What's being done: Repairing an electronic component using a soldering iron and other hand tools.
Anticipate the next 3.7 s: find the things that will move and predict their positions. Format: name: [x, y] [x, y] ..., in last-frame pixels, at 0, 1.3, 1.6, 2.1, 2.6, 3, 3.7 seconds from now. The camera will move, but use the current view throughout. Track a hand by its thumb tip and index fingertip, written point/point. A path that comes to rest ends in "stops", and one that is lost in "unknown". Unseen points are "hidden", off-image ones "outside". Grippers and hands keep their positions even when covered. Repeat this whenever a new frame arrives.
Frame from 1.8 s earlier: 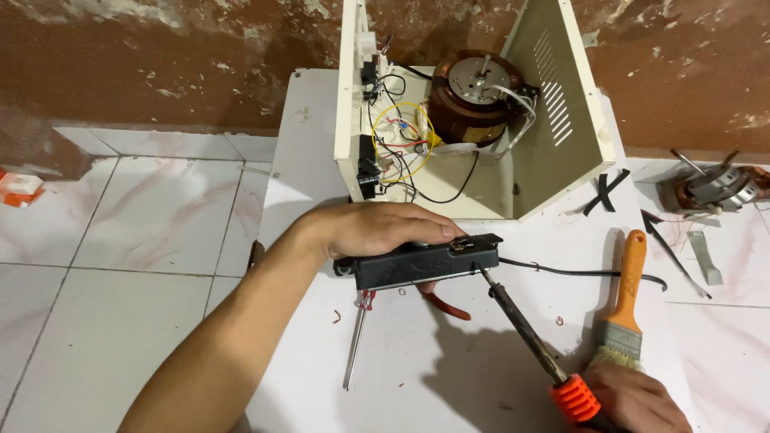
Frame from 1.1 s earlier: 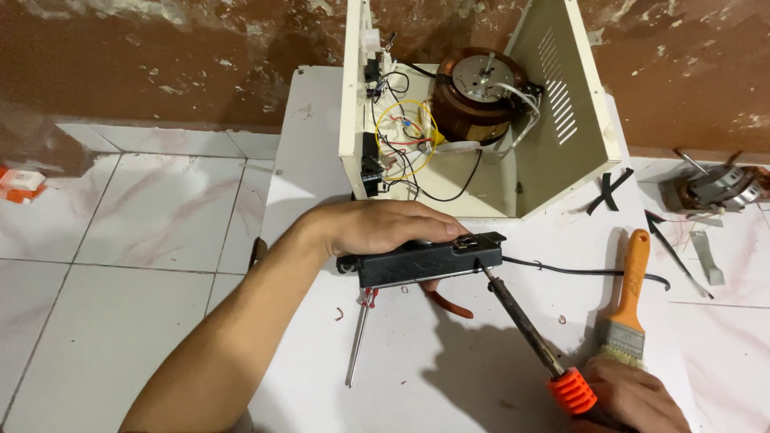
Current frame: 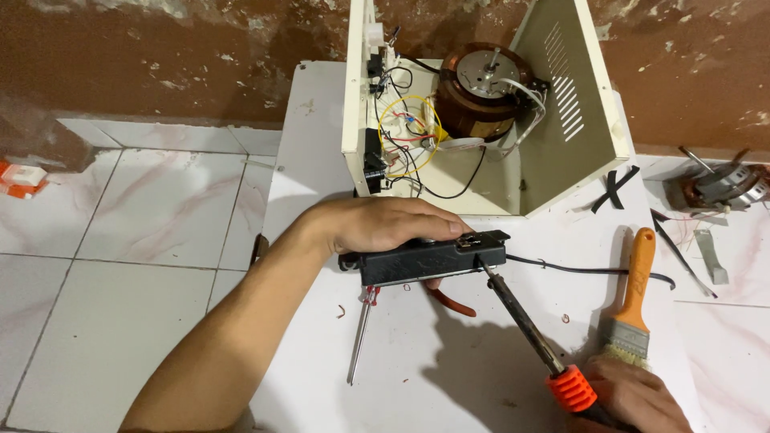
soldering iron with orange handle: [571, 388] [576, 397] [576, 398] [579, 400] [588, 395] stops
right hand: [570, 417]/[572, 394] [642, 384]/[653, 392] [632, 370]/[643, 377] [640, 381]/[661, 388] [577, 429]/[581, 398] [578, 421]/[578, 397] [639, 321]/[672, 396]

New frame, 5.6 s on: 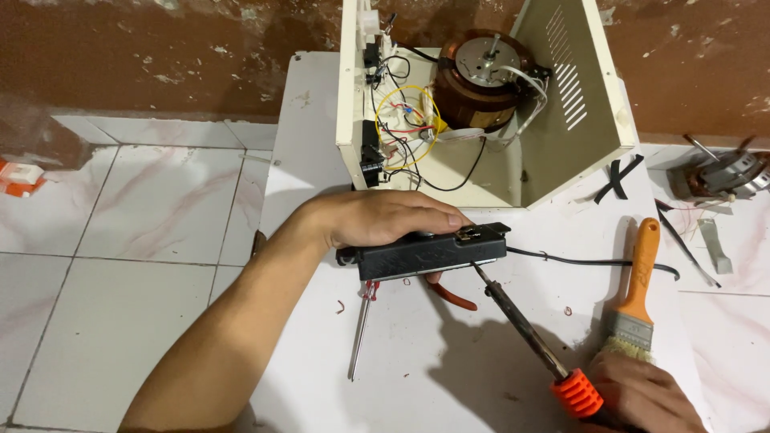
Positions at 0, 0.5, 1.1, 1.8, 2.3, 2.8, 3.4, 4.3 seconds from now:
right hand: [539, 338]/[548, 350] [506, 393]/[496, 379] [658, 379]/[666, 396] [578, 421]/[583, 399] [577, 417]/[582, 400] [572, 422]/[573, 401] [563, 419]/[568, 402] [567, 424]/[574, 405]

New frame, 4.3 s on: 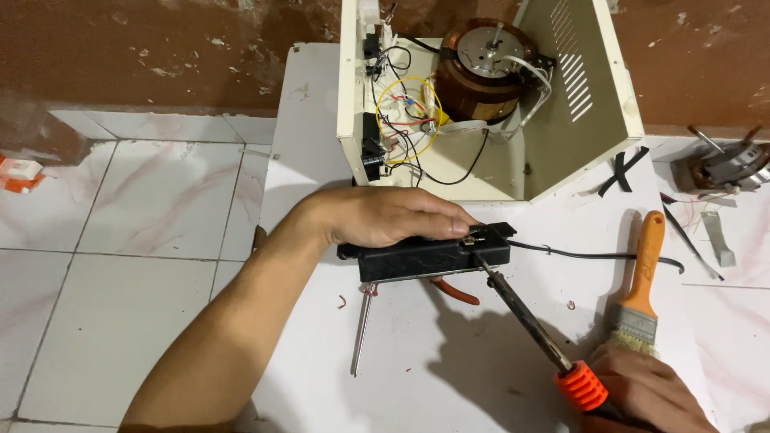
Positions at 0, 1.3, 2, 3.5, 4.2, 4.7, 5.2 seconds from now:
soldering iron with orange handle: [580, 386] [591, 390] [587, 407] [600, 396] [577, 390] stops
left hand: [455, 227]/[474, 230] [459, 238]/[481, 238] [460, 239]/[481, 238] [455, 234]/[477, 244] [456, 233]/[473, 246] [457, 233]/[473, 247] [455, 233]/[476, 241]
right hand: [573, 417]/[579, 398] [587, 420]/[588, 403] [597, 415]/[595, 417] outside/[599, 430] [586, 412]/[594, 402] [599, 416]/[593, 403] [595, 410]/[593, 412]

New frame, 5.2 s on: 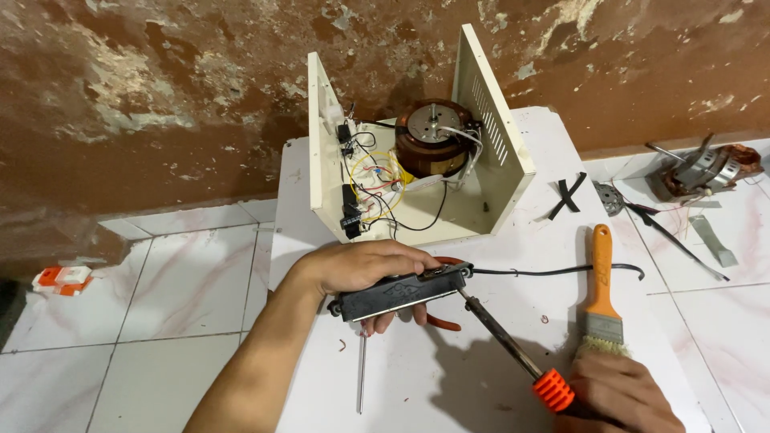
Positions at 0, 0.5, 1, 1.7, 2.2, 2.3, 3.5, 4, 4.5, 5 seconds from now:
soldering iron with orange handle: [553, 390] [556, 392] [552, 388] [554, 388] [551, 387] [553, 389] [543, 411] [547, 407] [559, 397] [556, 395]
right hand: [563, 407]/[568, 411] [566, 406]/[570, 399] [555, 406]/[571, 415] [565, 414]/[568, 415] [555, 416]/[556, 420] [556, 417]/[557, 420] [559, 409]/[574, 425] [569, 415]/[566, 409] [569, 428]/[569, 413] [569, 430]/[558, 428]

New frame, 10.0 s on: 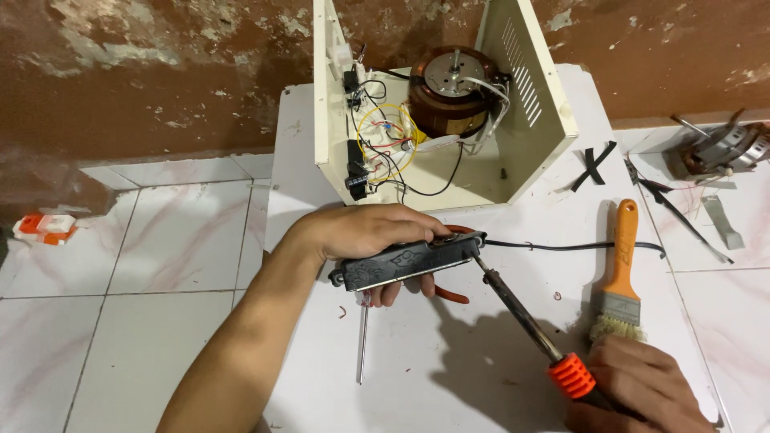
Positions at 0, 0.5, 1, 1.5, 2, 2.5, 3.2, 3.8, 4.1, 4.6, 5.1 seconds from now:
soldering iron with orange handle: [571, 375] [565, 372] [573, 377] [571, 376] [558, 401] [608, 342] [603, 322] [560, 314] [538, 334] [543, 329] [545, 326]
black rectangular plastic component: [408, 261] [406, 260] [408, 260] [408, 259] [409, 260] [411, 267] [416, 278] [440, 342] [428, 374] [424, 374] [396, 379]
left hand: [427, 235]/[452, 242] [429, 234]/[455, 247] [428, 235]/[452, 243] [428, 233]/[452, 242] [429, 235]/[453, 248] [437, 243]/[456, 251] [448, 253]/[447, 272] [471, 315]/[492, 322] [401, 427]/[441, 332] [421, 392]/[401, 349] [407, 405]/[368, 354]
right hand: [574, 403]/[573, 406] [582, 409]/[572, 403] [575, 414]/[572, 411] [575, 420]/[570, 415] [571, 407]/[578, 403] [565, 390]/[578, 374] [583, 362]/[579, 317] [531, 362]/[545, 362] [519, 386]/[541, 390] [539, 388]/[535, 366] [541, 377]/[534, 352]

